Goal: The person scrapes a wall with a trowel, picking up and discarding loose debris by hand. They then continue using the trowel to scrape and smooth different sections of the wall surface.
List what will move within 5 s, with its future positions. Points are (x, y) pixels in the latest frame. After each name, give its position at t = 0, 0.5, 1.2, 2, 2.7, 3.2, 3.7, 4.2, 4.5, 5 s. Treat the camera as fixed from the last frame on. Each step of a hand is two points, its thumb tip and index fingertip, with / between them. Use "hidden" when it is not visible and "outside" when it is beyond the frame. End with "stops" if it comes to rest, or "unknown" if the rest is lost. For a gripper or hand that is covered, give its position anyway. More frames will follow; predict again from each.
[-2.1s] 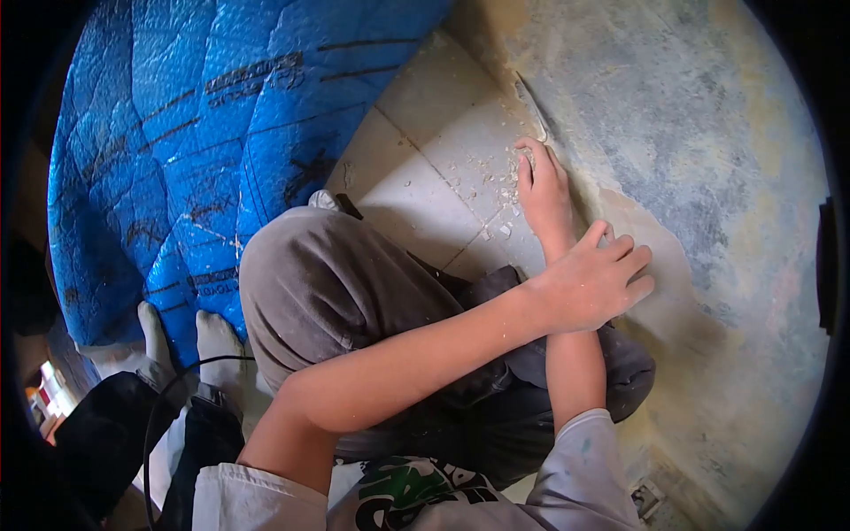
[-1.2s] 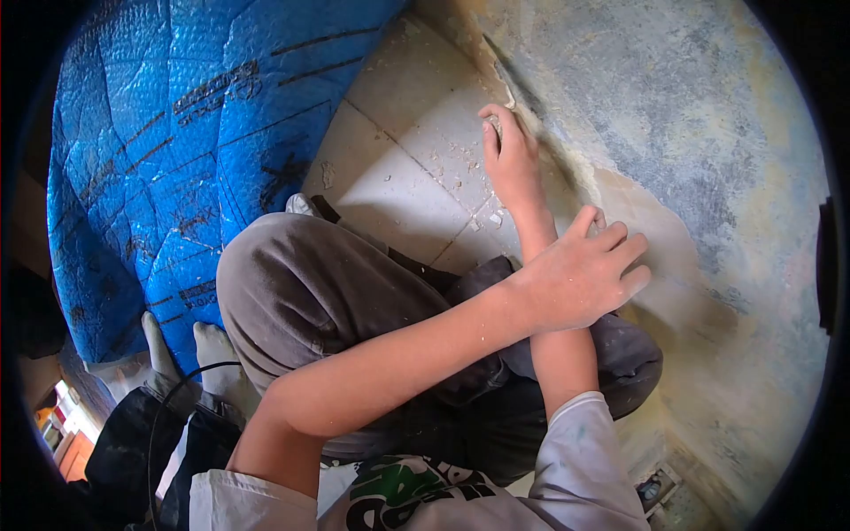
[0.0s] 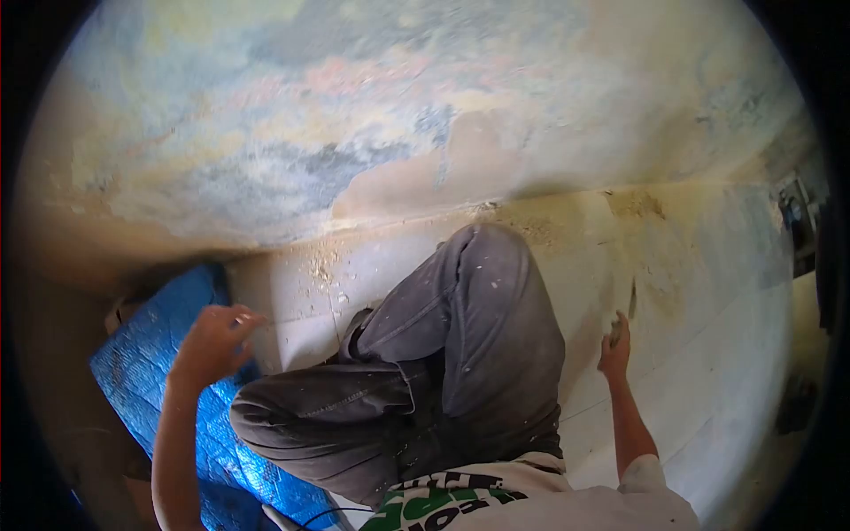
pointed metal trowel with wooden handle: (630, 312) (636, 358) (635, 354) (647, 342) (712, 166) (642, 164) (653, 162) (649, 165) (645, 165) (668, 158)
left hand: (243, 340)/(253, 315) (393, 322)/(435, 294) (497, 405)/(555, 384) (561, 363)/(586, 347) (539, 255)/(552, 248) (535, 275)/(547, 269) (534, 278)/(546, 272) stops
right hand: (608, 337)/(617, 313) (607, 371)/(621, 355) (611, 368)/(623, 356) (641, 365)/(654, 360) (691, 177)/(701, 172) (617, 179)/(631, 171) (630, 176)/(645, 168) (624, 178)/(641, 170) (623, 177)/(639, 170) (645, 172)/(658, 165)

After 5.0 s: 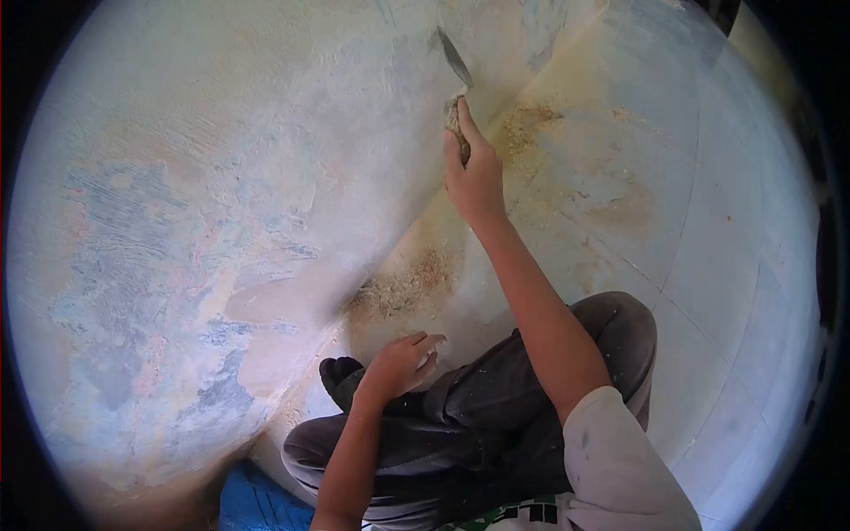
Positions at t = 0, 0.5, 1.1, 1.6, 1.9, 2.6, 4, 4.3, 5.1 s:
pointed metal trowel with wooden handle: (464, 85) (448, 110) (464, 87) (452, 118) (460, 107) (471, 90) (480, 55) (481, 52) (465, 71)
right hand: (447, 138)/(462, 104) (429, 159)/(445, 122) (446, 138)/(459, 105) (435, 163)/(449, 128) (443, 157)/(459, 124) (454, 144)/(469, 113) (461, 109)/(477, 80) (466, 105)/(479, 71) (451, 119)/(463, 86)

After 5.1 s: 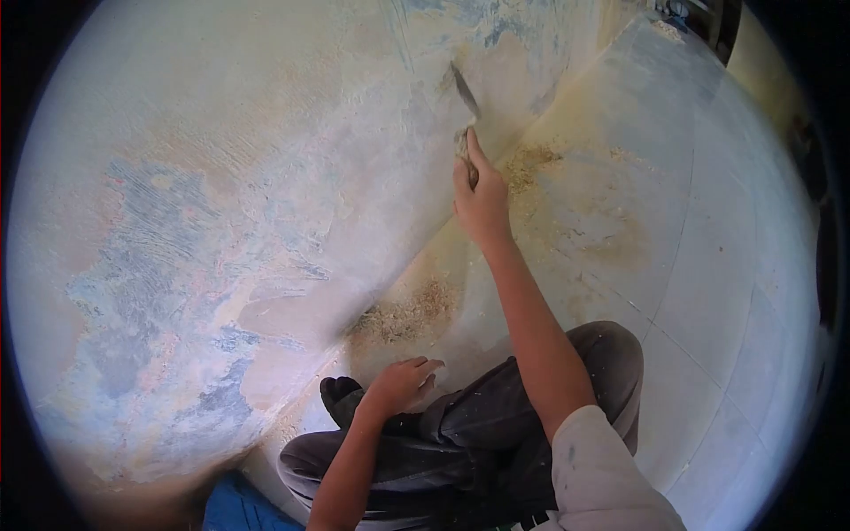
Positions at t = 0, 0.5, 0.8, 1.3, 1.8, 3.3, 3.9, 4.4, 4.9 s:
pointed metal trowel with wooden handle: (473, 117) (471, 125) (464, 141) (469, 136) (483, 117) (476, 117) (435, 153) (399, 190) (411, 152)
right hand: (458, 161)/(470, 131) (452, 173)/(466, 143) (446, 184)/(461, 154) (452, 185)/(464, 156) (470, 157)/(482, 131) (466, 159)/(476, 130) (415, 208)/(431, 172) (389, 244)/(401, 205) (404, 218)/(415, 176)

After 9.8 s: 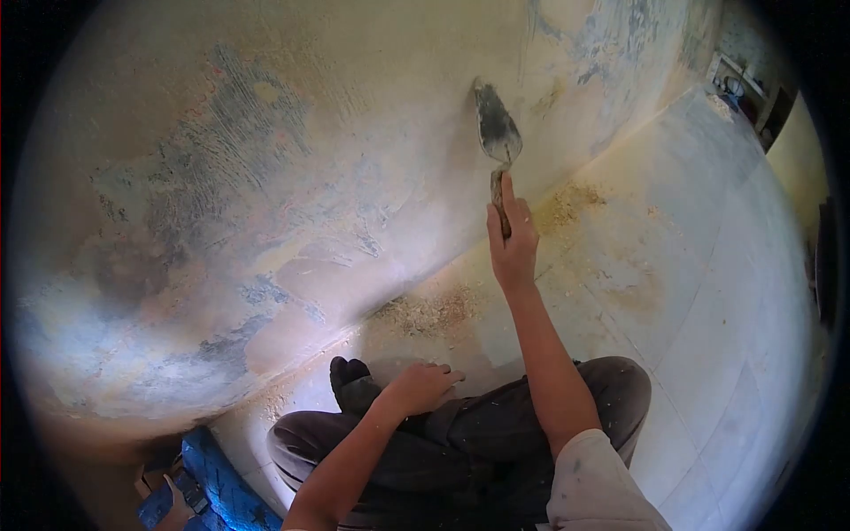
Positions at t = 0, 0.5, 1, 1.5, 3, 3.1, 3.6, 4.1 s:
pointed metal trowel with wooden handle: (502, 155) (496, 175) (491, 187) (500, 152) (505, 172) (510, 173) (555, 133) (628, 214)
right hand: (492, 209)/(505, 174) (490, 225)/(501, 191) (487, 228)/(496, 197) (495, 207)/(503, 173) (512, 210)/(515, 182) (514, 209)/(518, 182) (541, 191)/(547, 174) (703, 161)/(696, 155)

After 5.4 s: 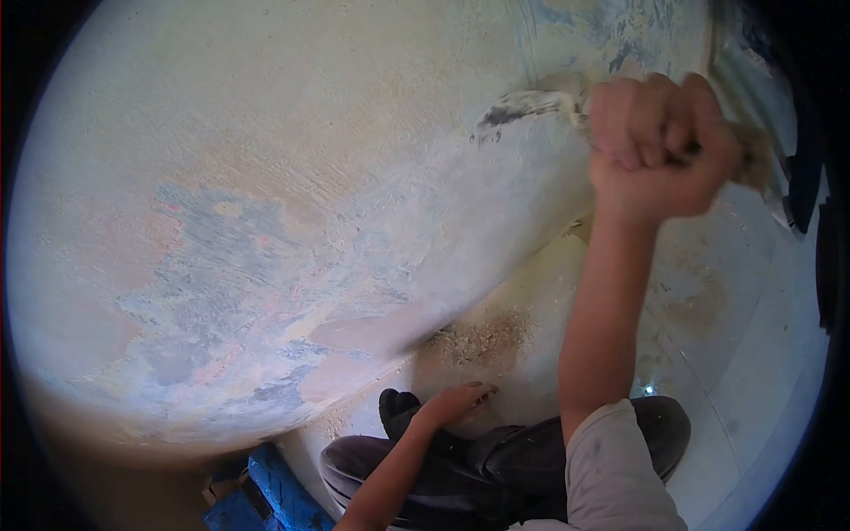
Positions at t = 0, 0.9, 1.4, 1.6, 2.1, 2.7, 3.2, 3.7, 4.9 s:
pointed metal trowel with wooden handle: (579, 109) (564, 120) (556, 137) (564, 134) (574, 145) (592, 156) (575, 158) (547, 148) (520, 154)
right hand: (698, 96)/(680, 150) (715, 147)/(671, 171) (752, 197)/(675, 186) (752, 204)/(679, 187) (741, 218)/(681, 204) (751, 279)/(686, 251) (728, 273)/(660, 241) (735, 200)/(668, 218) (703, 308)/(637, 265)

